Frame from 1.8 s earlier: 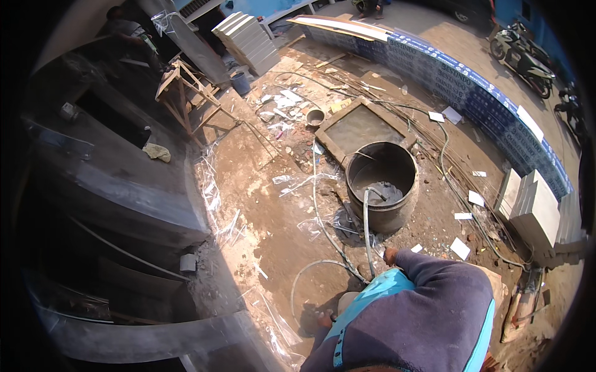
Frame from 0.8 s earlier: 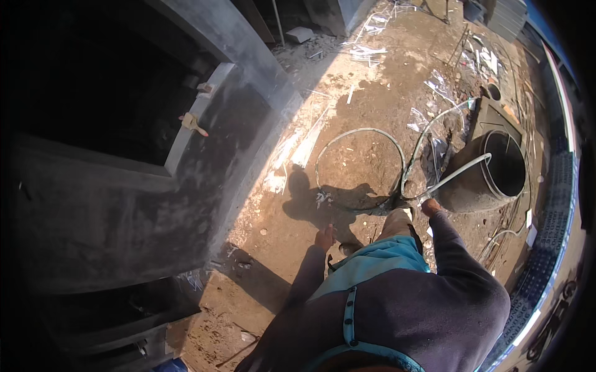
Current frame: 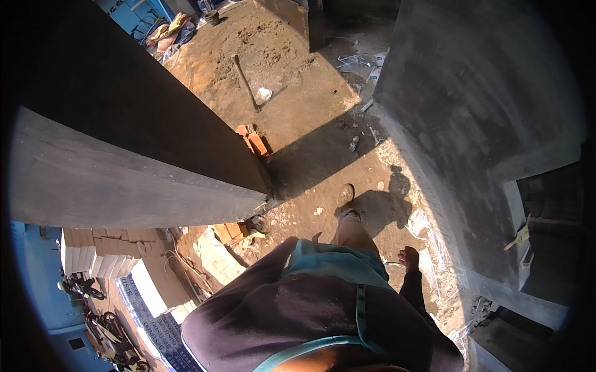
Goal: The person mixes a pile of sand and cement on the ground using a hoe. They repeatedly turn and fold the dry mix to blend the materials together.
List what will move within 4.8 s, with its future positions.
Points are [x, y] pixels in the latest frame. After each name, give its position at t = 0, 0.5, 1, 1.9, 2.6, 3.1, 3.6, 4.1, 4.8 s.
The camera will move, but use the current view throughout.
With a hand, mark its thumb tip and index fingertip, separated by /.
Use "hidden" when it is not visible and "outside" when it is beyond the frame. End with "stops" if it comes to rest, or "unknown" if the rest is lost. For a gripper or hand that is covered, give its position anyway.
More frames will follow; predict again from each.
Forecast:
wooden-handled hoe: [249, 89] [249, 89] [249, 89] [249, 89] [261, 49] stops
left hand: [298, 249]/[299, 245] [286, 177]/[287, 179] [265, 153]/[265, 158] [249, 69]/[252, 68] [260, 41]/[261, 42] [255, 35]/[255, 34] [255, 39]/[254, 41] [260, 33]/[259, 34] [257, 34]/[256, 35]
right hand: [400, 248]/[399, 250] [393, 184]/[392, 185] [349, 111]/[348, 115] [330, 60]/[329, 63] [275, 93]/[276, 96] [231, 95]/[231, 97] [242, 86]/[242, 89] [248, 90]/[248, 91] [247, 104]/[248, 106]

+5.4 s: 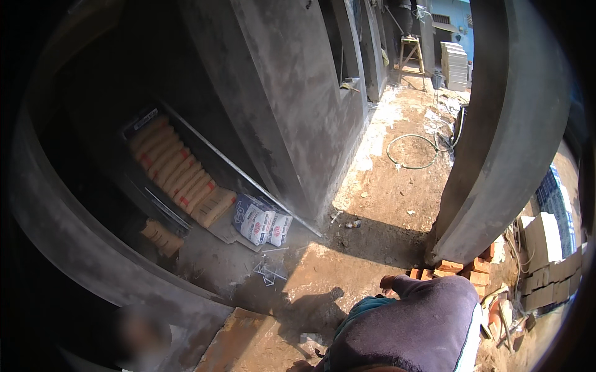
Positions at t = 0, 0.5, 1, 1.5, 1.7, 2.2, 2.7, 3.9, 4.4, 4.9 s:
wooden-handled hoe: [311, 346] [300, 349] [306, 357] [296, 354] [304, 370] outside outside outside outside outside
left hand: [289, 349]/[294, 349] [279, 362]/[288, 358] [300, 352]/[309, 350] [297, 370]/[300, 365] [317, 368]/[318, 366] outside outside outside outside outside
right hand: [386, 293]/[388, 289] [378, 289]/[378, 286] [333, 305]/[335, 305] [310, 358]/[307, 357] [305, 371]/[307, 366] outside [331, 361]/[328, 356] outside outside/[323, 371] [324, 368]/[321, 363]

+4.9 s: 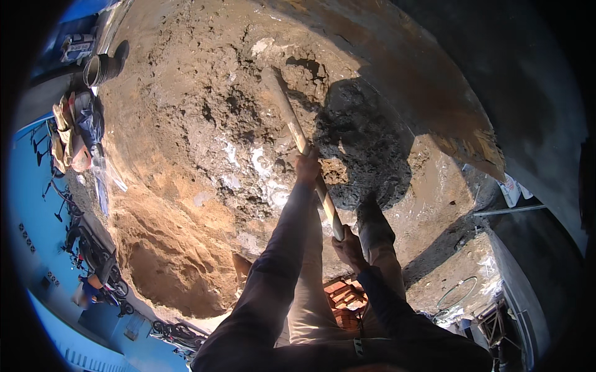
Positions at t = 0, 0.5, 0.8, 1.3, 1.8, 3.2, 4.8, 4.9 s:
wooden-handled hoe: [300, 138] [272, 58] [333, 118] [282, 179] [332, 211] [315, 213] [367, 194] [362, 202]
left hand: [323, 149]/[321, 157] [274, 54]/[270, 61] [330, 120]/[329, 124] [305, 180]/[309, 189] [357, 215]/[354, 223] [341, 218]/[343, 223] [389, 184]/[397, 190] [381, 194]/[389, 200]
right hand: [336, 239]/[343, 231] [328, 146]/[335, 135] [346, 214]/[355, 207] [347, 269]/[354, 262] [387, 299]/[392, 289] [427, 267]/[430, 258] [480, 210]/[473, 188] [475, 211]/[468, 189]

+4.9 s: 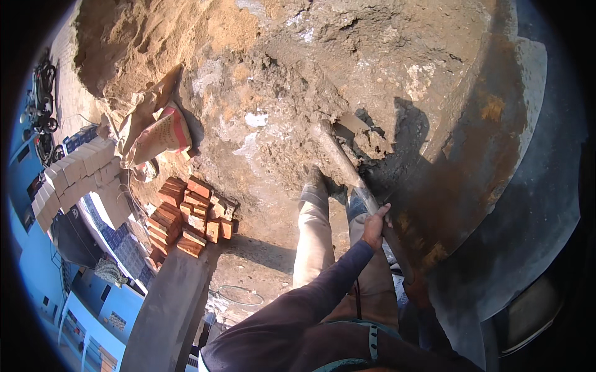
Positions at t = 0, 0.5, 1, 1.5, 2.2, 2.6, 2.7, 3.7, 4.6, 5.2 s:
wooden-handled hoe: [356, 181] [294, 121] [264, 87] [338, 119] [228, 68] [314, 126] [348, 141] [300, 151] [259, 185] [364, 177]
left hand: [383, 198]/[381, 206] [305, 118]/[304, 124] [286, 91]/[283, 97] [333, 131]/[333, 133] [251, 84]/[244, 87] [338, 144]/[335, 148] [368, 159]/[366, 159] [323, 161]/[321, 165] [273, 179]/[275, 183] [385, 174]/[386, 179]
right hand: [398, 269]/[407, 255] [348, 197]/[355, 188] [329, 168]/[339, 159] [367, 203]/[380, 195] [258, 125]/[253, 133] [336, 195]/[338, 198] [381, 233]/[382, 233] [333, 215]/[336, 216] [292, 215]/[298, 216] [433, 262]/[439, 252]

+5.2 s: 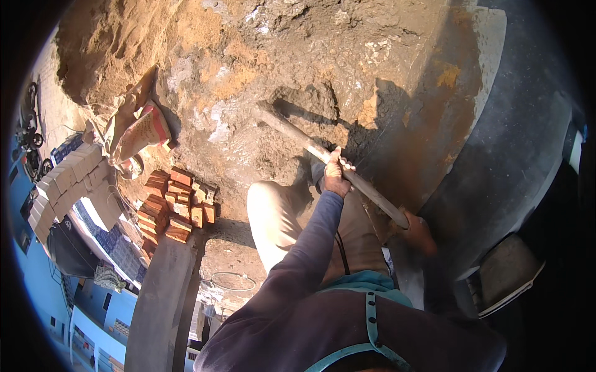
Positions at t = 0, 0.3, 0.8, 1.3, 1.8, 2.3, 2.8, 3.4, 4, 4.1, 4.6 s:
wooden-handled hoe: [317, 151] [261, 114] [262, 126] outside [348, 102] [360, 61] [425, 10] [378, 52] [389, 62] [373, 69] outside
left hand: [335, 146]/[337, 150] [278, 106]/[281, 114] [253, 115]/[258, 127] outside/[350, 3] [357, 113]/[354, 118] [367, 67]/[365, 70] [434, 29]/[426, 27] [408, 76]/[399, 79] [385, 68]/[378, 65] [376, 86]/[369, 85] [402, 2]/[395, 2]
right hand: [394, 226]/[400, 216] [385, 203]/[388, 192] [397, 181]/[395, 174] [366, 135]/[373, 131] [330, 207]/[339, 203] [341, 145]/[349, 144] [383, 102]/[387, 100] [340, 153]/[348, 152] [360, 125]/[362, 128] [346, 150]/[351, 153] [358, 85]/[364, 83]

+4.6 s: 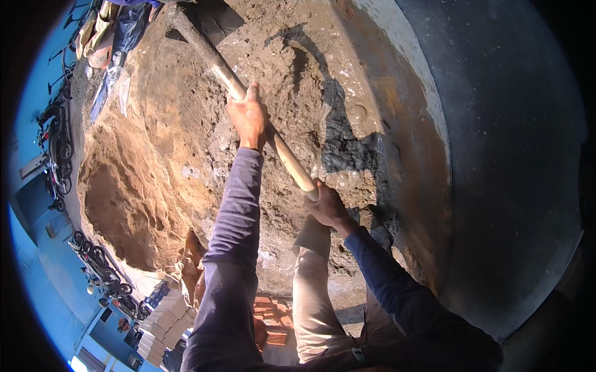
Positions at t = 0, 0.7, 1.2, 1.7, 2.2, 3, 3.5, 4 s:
wooden-handled hoe: [236, 89] [245, 90] [305, 187] [318, 159] [290, 85] [186, 141] [324, 201] [242, 166]
left hand: [259, 89]/[258, 94] [274, 96]/[270, 101] [322, 203]/[324, 205] [334, 153]/[335, 157] [309, 96]/[303, 100] [213, 133]/[212, 141] [335, 211]/[332, 210] [276, 145]/[272, 151]
right hand: [307, 202]/[314, 191] [313, 201]/[319, 192] [337, 280]/[344, 276] [343, 254]/[355, 246] [329, 211]/[336, 201] [291, 231]/[296, 215] [359, 292]/[364, 281] [322, 222]/[327, 213]

